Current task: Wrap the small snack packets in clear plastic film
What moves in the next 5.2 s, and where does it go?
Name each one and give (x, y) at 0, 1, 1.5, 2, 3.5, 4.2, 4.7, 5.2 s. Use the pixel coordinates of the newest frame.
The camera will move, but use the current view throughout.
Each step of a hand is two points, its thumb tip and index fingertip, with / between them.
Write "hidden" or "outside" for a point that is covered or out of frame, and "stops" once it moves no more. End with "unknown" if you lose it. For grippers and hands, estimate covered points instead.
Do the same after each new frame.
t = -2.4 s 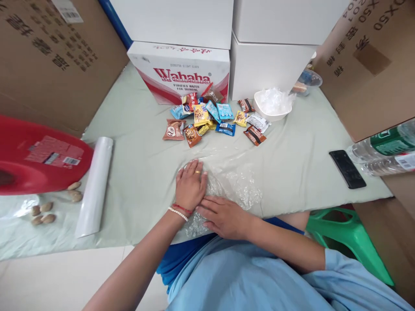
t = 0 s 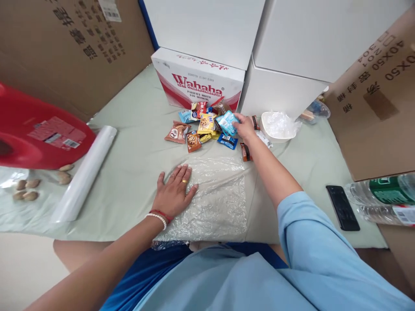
clear plastic film sheet: (211, 200) (209, 202) (207, 202) (209, 198) hidden (200, 201) (203, 197) (204, 197)
light blue and white snack packet: hidden (235, 116) (213, 192) (229, 185) (210, 190) stops
clear snack packet with red ends: (220, 108) (220, 108) (220, 108) (220, 108) (218, 113) (219, 116) (220, 111) (234, 126)

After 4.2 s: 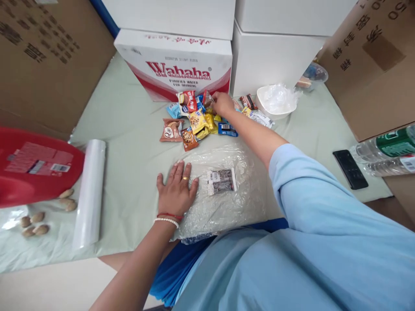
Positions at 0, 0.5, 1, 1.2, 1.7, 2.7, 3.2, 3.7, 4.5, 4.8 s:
clear snack packet with red ends: (210, 100) (210, 94) (232, 107) (238, 162) (213, 183) (215, 182) (221, 178) (208, 185) (212, 184) (215, 183)
left hand: (195, 178)/(190, 161) (195, 178)/(190, 161) (195, 178)/(191, 162) (194, 178)/(189, 162) (194, 178)/(190, 162) (194, 179)/(190, 163) (194, 178)/(190, 162) (191, 177)/(189, 161) (187, 178)/(184, 163) (187, 178)/(185, 163)
right hand: (212, 101)/(212, 99) (212, 102)/(211, 91) (223, 108)/(227, 103) (243, 161)/(239, 153) (237, 188)/(214, 185) (224, 187)/(211, 169) (227, 186)/(216, 169) (214, 193)/(202, 175) (221, 190)/(205, 179) (222, 189)/(208, 178)

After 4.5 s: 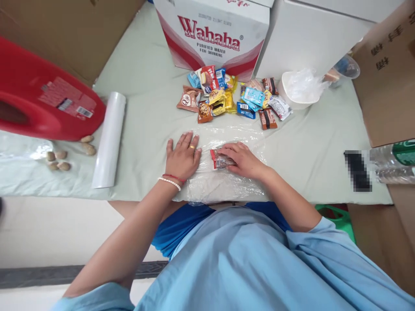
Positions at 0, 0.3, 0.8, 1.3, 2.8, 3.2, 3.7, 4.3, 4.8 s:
clear plastic film sheet: (224, 168) (225, 167) (225, 167) (226, 164) (224, 149) (225, 149) (224, 149) (226, 150) (225, 156)
clear snack packet with red ends: (222, 159) (225, 158) (226, 159) (229, 156) stops
left hand: (199, 149)/(198, 135) (200, 149)/(199, 136) (194, 155)/(201, 144) (197, 201)/(203, 181) (192, 149)/(192, 156) (193, 150)/(192, 157) (188, 161)/(185, 154) (228, 160)/(228, 154) (229, 160)/(228, 157)
right hand: (229, 167)/(216, 153) (231, 166)/(219, 152) (229, 168)/(224, 151) (256, 194)/(252, 188) (250, 148)/(253, 151) (245, 145)/(241, 146) (225, 154)/(225, 151) (230, 132)/(230, 120) (228, 144)/(226, 147)

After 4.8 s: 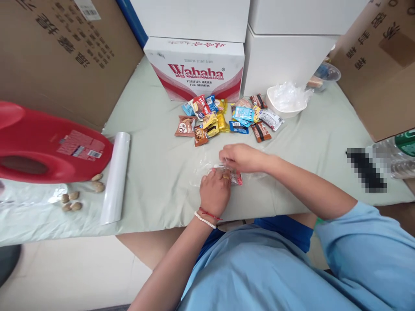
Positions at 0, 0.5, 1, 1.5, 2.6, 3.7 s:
clear snack packet with red ends: (229, 176) (224, 180) (223, 179) (222, 179) (228, 176) (220, 176)
left hand: (229, 177)/(228, 174) (220, 179)/(229, 175) (217, 171)/(220, 170) (180, 143)/(189, 152) (230, 182)/(233, 175) (212, 174)/(210, 172)
right hand: (225, 163)/(224, 165) (226, 177)/(215, 171) (228, 178)/(213, 175) (232, 184)/(217, 186) (245, 183)/(237, 178) (227, 172)/(225, 174)

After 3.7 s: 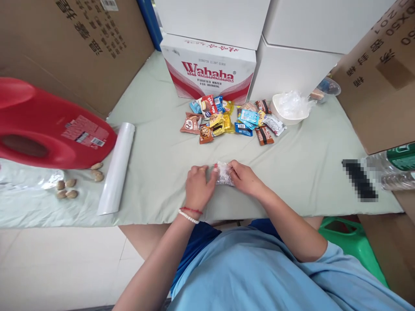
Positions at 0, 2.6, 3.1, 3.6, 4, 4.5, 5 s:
clear plastic film sheet: (224, 174) (323, 85) (330, 83) stops
clear snack packet with red ends: (224, 174) (323, 85) (330, 83) stops
clear plastic film sheet: hidden hidden hidden (289, 100) (302, 110) (260, 170) (255, 179)
right hand: (230, 170)/(228, 172) (333, 80)/(330, 84) (343, 81)/(336, 90) (294, 107)/(290, 105) (316, 109)/(318, 110) (267, 178)/(264, 179) (269, 189)/(266, 191)

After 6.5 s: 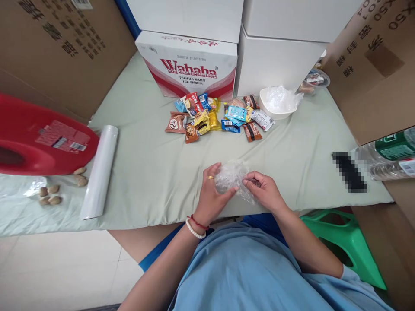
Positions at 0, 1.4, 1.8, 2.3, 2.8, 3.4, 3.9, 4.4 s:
clear plastic film sheet: (233, 178) (235, 186) (231, 193) (225, 186) (231, 185) (232, 183) (222, 184) (223, 183)
left hand: (231, 182)/(220, 170) (239, 191)/(227, 180) (207, 177)/(203, 180) (194, 179)/(194, 175) (216, 175)/(210, 159) (214, 174)/(208, 159) (202, 168)/(198, 154) (203, 168)/(199, 153)
right hand: (243, 180)/(244, 182) (239, 174)/(240, 176) (248, 182)/(249, 177) (248, 176)/(248, 173) (264, 166)/(261, 164) (252, 156)/(252, 145) (241, 175)/(235, 167) (218, 127)/(211, 116)

